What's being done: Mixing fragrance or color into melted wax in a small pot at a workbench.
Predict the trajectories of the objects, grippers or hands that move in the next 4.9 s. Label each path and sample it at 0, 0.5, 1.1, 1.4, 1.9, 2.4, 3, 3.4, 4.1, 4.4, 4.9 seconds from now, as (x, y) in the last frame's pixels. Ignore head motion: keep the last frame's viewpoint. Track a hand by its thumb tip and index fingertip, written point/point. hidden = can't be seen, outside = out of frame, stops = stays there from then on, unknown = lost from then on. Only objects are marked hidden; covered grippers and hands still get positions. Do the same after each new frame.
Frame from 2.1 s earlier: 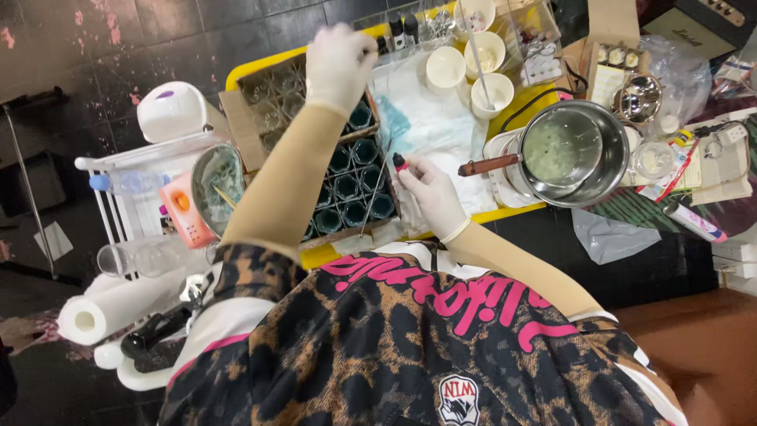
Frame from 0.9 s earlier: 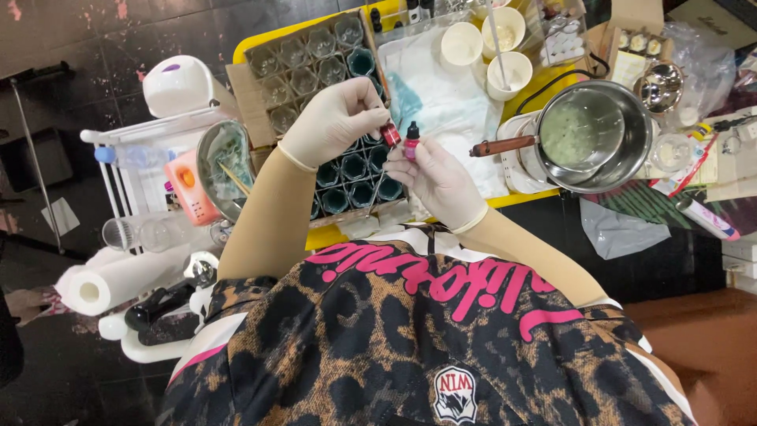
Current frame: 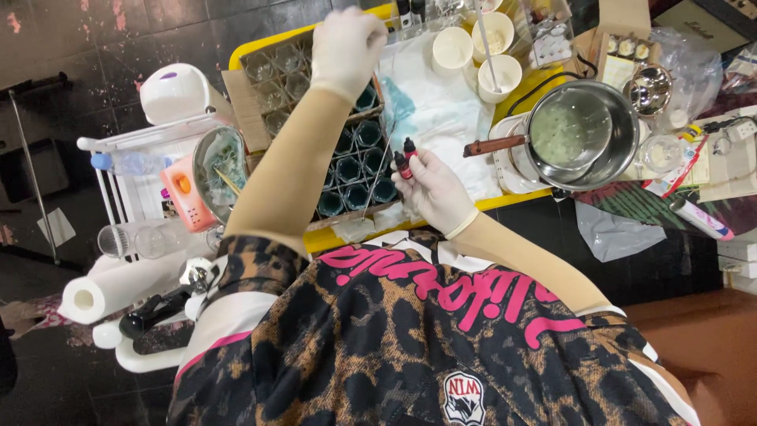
blue dye bottle: hidden hidden (395, 41) (402, 99) (410, 179) stops
purple dye bottle: hidden hidden hidden hidden hidden hidden hidden (382, 71) (390, 77) (386, 99) (357, 78)
left hand: (383, 39)/(383, 35) (375, 20)/(372, 6) (384, 32)/(376, 31) (389, 84)/(385, 84) (409, 166)/(399, 165) (378, 15)/outside (380, 32)/(377, 24) (374, 58)/(369, 60) (381, 64)/(379, 61) (376, 88)/(370, 93) (362, 81)/(364, 72)

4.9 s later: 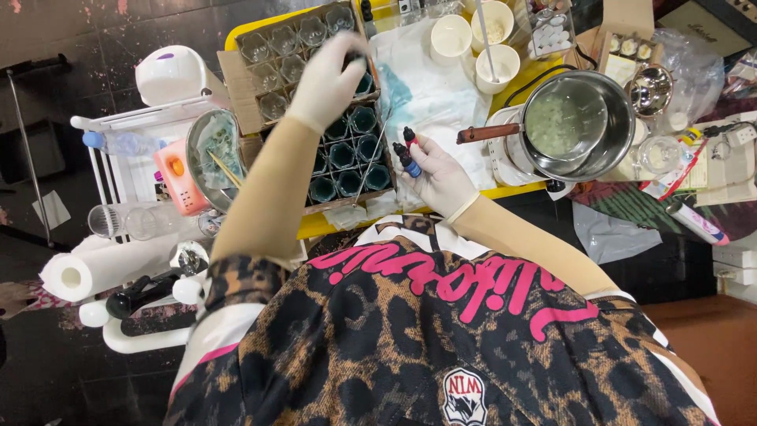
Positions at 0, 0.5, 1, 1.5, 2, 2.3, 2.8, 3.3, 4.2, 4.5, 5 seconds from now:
red dye bottle: (400, 150) (401, 151) (404, 150) (402, 150) (403, 151) (405, 151) (405, 150) (403, 148) (406, 148) (406, 152) (403, 166)
blue dye bottle: (410, 166) (411, 167) (414, 166) (413, 164) (414, 166) (416, 166) (416, 166) (414, 162) (415, 163) (416, 166) (414, 181)
purple dye bottle: (355, 57) hidden hidden hidden hidden hidden hidden hidden hidden hidden (342, 100)
dark maroon dye bottle: hidden hidden hidden hidden hidden hidden hidden hidden hidden (387, 23) (405, 120)
left hand: (360, 60)/(362, 51) outside (359, 3)/outside (370, 6)/(371, 8) (361, 18)/(365, 13) (354, 20)/(357, 18) (358, 18)/(357, 20) (359, 20)/(362, 21) (366, 17)/(364, 20) (368, 17)/(357, 20) (387, 103)/(386, 94)

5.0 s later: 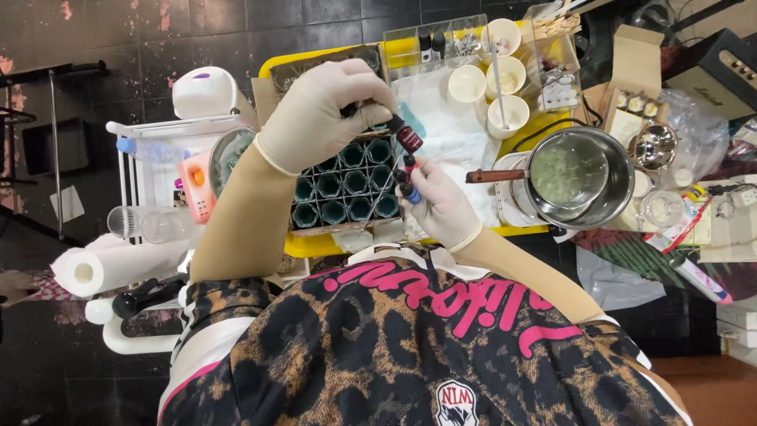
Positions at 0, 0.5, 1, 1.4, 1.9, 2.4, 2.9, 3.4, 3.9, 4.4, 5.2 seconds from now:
pink dye bottle: (410, 164) (423, 161) (420, 156) (410, 158) (413, 135) (418, 148) (424, 125) (428, 151) (435, 159) stops
red dye bottle: (401, 178) (408, 169) (409, 170) (400, 173) (412, 168) (399, 180) (406, 189) (411, 189) (409, 185) stops
blue dye bottle: (410, 193) (414, 189) (418, 187) (411, 189) (417, 186) (412, 195) (418, 203) (423, 205) (421, 200) stops
purple dye bottle: (349, 110) (358, 123) (363, 130) (367, 135) (371, 140) (379, 154) (402, 126) (418, 139) hidden hidden hidden
dark maroon dye bottle: (405, 134) (401, 143) (388, 135) (390, 144) (393, 154) (398, 170) (411, 171) (417, 174) (414, 168) stops
black bottle cap: (409, 160) (420, 154) (419, 149) (407, 153) (402, 129) (410, 143) (418, 122) (428, 149) (435, 158) stops
left hand: (390, 116)/(389, 108) (393, 128)/(395, 119) (377, 112)/(380, 114) (402, 160)/(422, 134) (402, 135)/(414, 120) (410, 152)/(418, 136) (418, 127)/(422, 116) (422, 163)/(438, 142) (385, 80)/(382, 87) (389, 33)/(388, 33) (403, 71)/(412, 64)
right hand: (418, 172)/(404, 159) (426, 169)/(417, 153) (433, 161)/(414, 151) (423, 161)/(402, 157) (428, 159)/(408, 151) (414, 160)/(398, 160) (415, 173)/(401, 181) (423, 176)/(411, 182) (421, 172)/(407, 178) (418, 172)/(404, 173) (419, 167)/(404, 164)

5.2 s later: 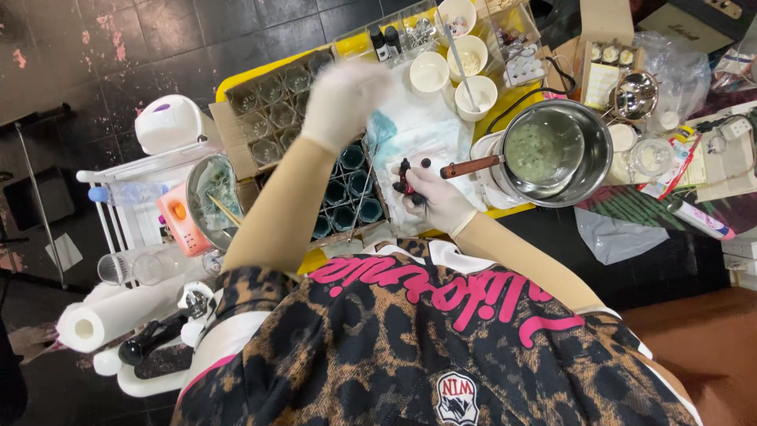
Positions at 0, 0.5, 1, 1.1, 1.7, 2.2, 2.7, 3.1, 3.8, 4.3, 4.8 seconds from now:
red dye bottle: (401, 187) (400, 196) (414, 188) (412, 189) (401, 171) hidden hidden hidden (345, 66) stops
blue dye bottle: (418, 199) (415, 204) (422, 196) (420, 197) (417, 198) (413, 200) (415, 201) (417, 200) (412, 193) (379, 123) (356, 96)
dark maroon dye bottle: (405, 169) (399, 182) (404, 176) (402, 174) (385, 161) hidden hidden hidden hidden hidden hidden
left hand: (378, 84)/(386, 76) (400, 174)/(403, 163) (405, 184)/(412, 172) (404, 183)/(410, 171) (389, 170)/(387, 162) (351, 43)/(352, 41) (351, 46)/(352, 46) (359, 45)/(360, 40) (414, 166)/(411, 153) (373, 124)/(375, 118) (333, 47)/(335, 47)
right hand: (410, 173)/(396, 172) (408, 178)/(395, 181) (423, 165)/(401, 166) (421, 167)/(404, 167) (416, 167)/(398, 168) (412, 172)/(393, 175) (411, 174)/(395, 175) (412, 175)/(395, 176) (402, 196)/(404, 166) (407, 177)/(400, 187) (413, 176)/(419, 166)

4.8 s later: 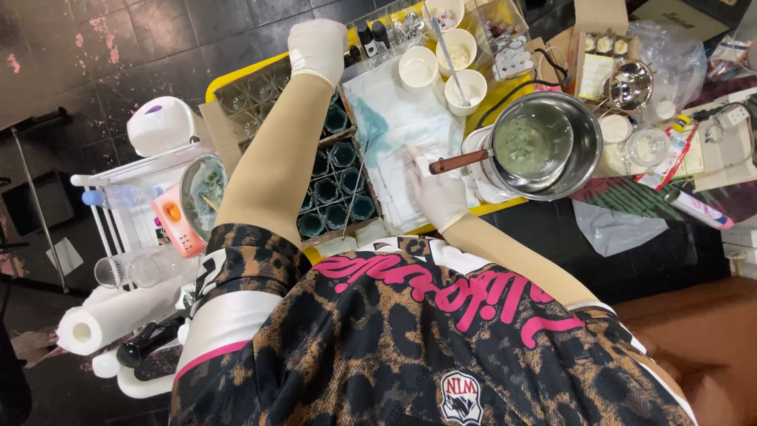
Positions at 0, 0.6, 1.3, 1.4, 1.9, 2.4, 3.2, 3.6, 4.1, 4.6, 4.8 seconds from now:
pink dye bottle: hidden hidden hidden hidden (374, 227) (449, 220) (483, 167) (477, 166) (474, 167) (488, 173) (484, 168)
blue dye bottle: (352, 93) (325, 60) (325, 60) (325, 60) hidden hidden hidden hidden hidden hidden hidden
black bottle cap: hidden hidden hidden hidden hidden (459, 216) (495, 165) (491, 162) (505, 160) (544, 123) (550, 129)
left hand: (327, 46)/(329, 46) (359, 94)/(350, 99) (349, 98)/(346, 89) (345, 124)/(357, 110) (386, 236)/(402, 210) (458, 229)/(452, 215) (463, 160)/(478, 161) (457, 163)/(471, 157) (471, 173)/(475, 164) (496, 186)/(488, 169) (490, 179)/(483, 163)
right hand: (411, 173)/(416, 163) (401, 184)/(404, 178) (393, 198)/(394, 191) (387, 203)/(388, 198) (382, 239)/(381, 228) (459, 234)/(472, 216) (500, 192)/(491, 142) (489, 194)/(498, 138) (512, 180)/(497, 165) (547, 135)/(537, 116) (557, 135)/(545, 125)

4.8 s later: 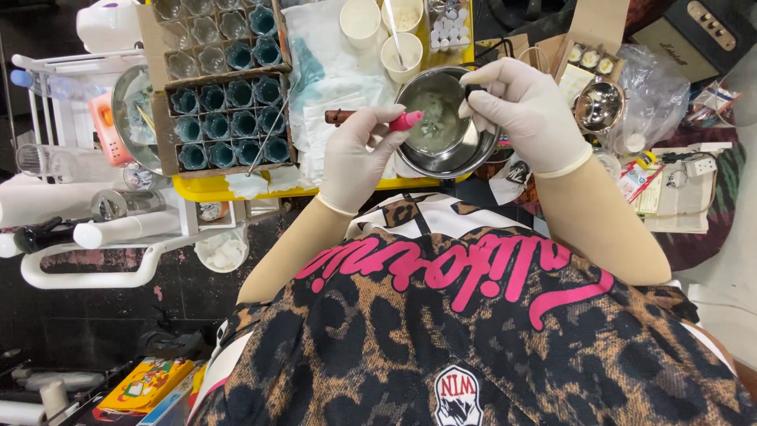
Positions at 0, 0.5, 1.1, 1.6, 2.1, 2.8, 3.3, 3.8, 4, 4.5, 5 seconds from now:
pink dye bottle: (405, 121) (400, 111) (407, 108) (407, 108) (408, 108) (407, 104) (399, 111) (402, 113) (401, 111) (399, 109) (400, 105)
black bottle cap: (473, 91) (468, 91) (464, 90) (460, 93) (459, 96) (459, 97) (461, 98) (458, 100) stops
left hand: (406, 133)/(402, 114) (393, 121)/(394, 106) (407, 110)/(401, 106) (409, 106)/(399, 102) (408, 107)/(399, 103) (399, 105)/(396, 99) (402, 120)/(405, 105) (403, 115)/(404, 103) (402, 112)/(403, 100) (399, 111)/(400, 102) (400, 109)/(401, 93)
right hand: (474, 96)/(467, 84) (467, 99)/(462, 83) (461, 99)/(456, 84) (457, 101)/(451, 88) (455, 104)/(451, 89) (456, 106)/(450, 90) (459, 106)/(454, 91) (455, 109)/(450, 95) stops

